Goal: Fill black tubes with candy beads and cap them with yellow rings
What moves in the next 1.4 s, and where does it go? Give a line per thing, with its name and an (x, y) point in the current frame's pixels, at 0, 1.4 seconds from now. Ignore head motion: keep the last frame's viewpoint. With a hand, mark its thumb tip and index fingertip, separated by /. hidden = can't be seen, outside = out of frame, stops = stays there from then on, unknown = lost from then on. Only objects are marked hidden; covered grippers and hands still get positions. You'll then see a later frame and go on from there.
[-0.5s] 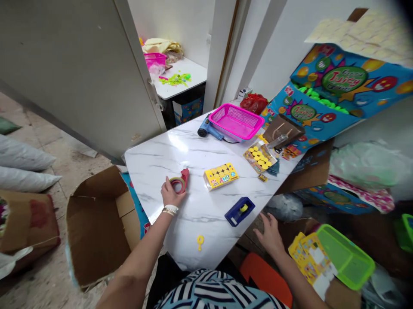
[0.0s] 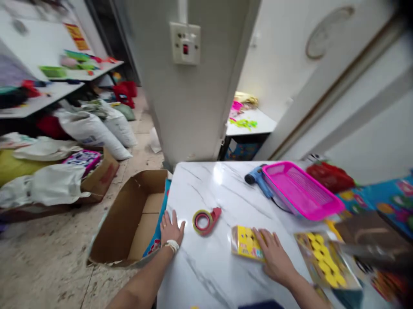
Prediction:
closed yellow candy box: (249, 243) (205, 158)
right hand: (267, 262)/(254, 229) (197, 168)/(192, 164)

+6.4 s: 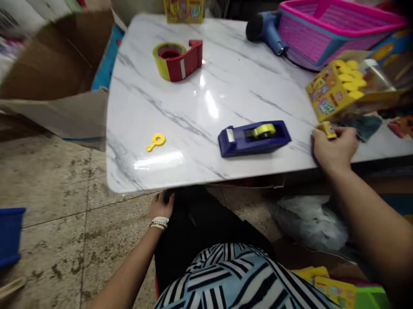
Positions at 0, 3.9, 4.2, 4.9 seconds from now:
pair of small tubes with yellow labels: (327, 130) hidden (319, 190) (254, 93)

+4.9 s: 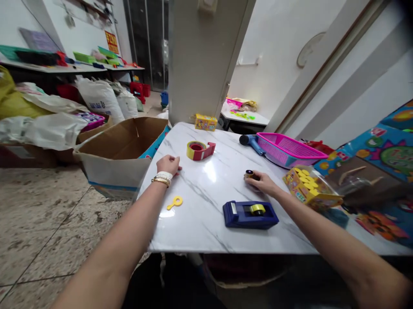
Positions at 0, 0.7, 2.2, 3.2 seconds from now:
red packing tape dispenser: (201, 151) (195, 150) (177, 133) (233, 147)
left hand: (178, 157)/(177, 160) (179, 160)/(178, 158) (189, 165)/(187, 164) (188, 165)/(187, 165)
right hand: (245, 177)/(245, 175) (198, 157)/(196, 150) (179, 139)/(181, 136) (229, 147)/(231, 144)

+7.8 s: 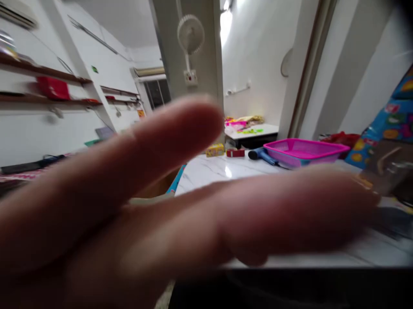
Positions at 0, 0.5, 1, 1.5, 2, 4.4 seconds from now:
open yellow box of yellow-capped tubes: hidden (340, 185) (337, 189) (340, 191) (295, 182) (347, 190)

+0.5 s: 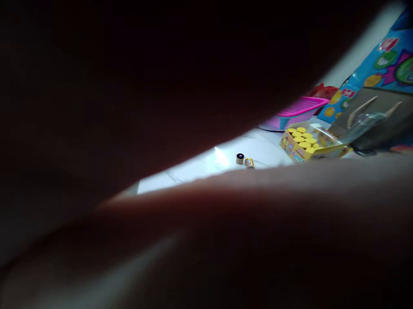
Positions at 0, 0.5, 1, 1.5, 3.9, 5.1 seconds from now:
open yellow box of yellow-capped tubes: (310, 143) (306, 148) (308, 149) (270, 145) (315, 147) (315, 147)
plastic-lined pink basket of candy beads: hidden hidden hidden hidden (289, 245) (352, 297)

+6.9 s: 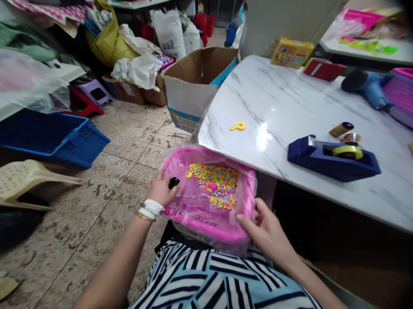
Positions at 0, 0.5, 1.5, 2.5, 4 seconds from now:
plastic-lined pink basket of candy beads: (208, 193) (230, 198) (227, 205) (227, 202) (226, 202)
small black tube: (174, 183) (195, 191) hidden (222, 185) (255, 136)
left hand: (178, 187)/(174, 181) (199, 196)/(195, 186) (211, 203)/(200, 189) (213, 209)/(205, 201) (212, 211)/(205, 205)
right hand: (239, 213)/(243, 211) (276, 224)/(279, 231) (219, 178)/(215, 176) (226, 187)/(219, 181) (253, 138)/(260, 133)

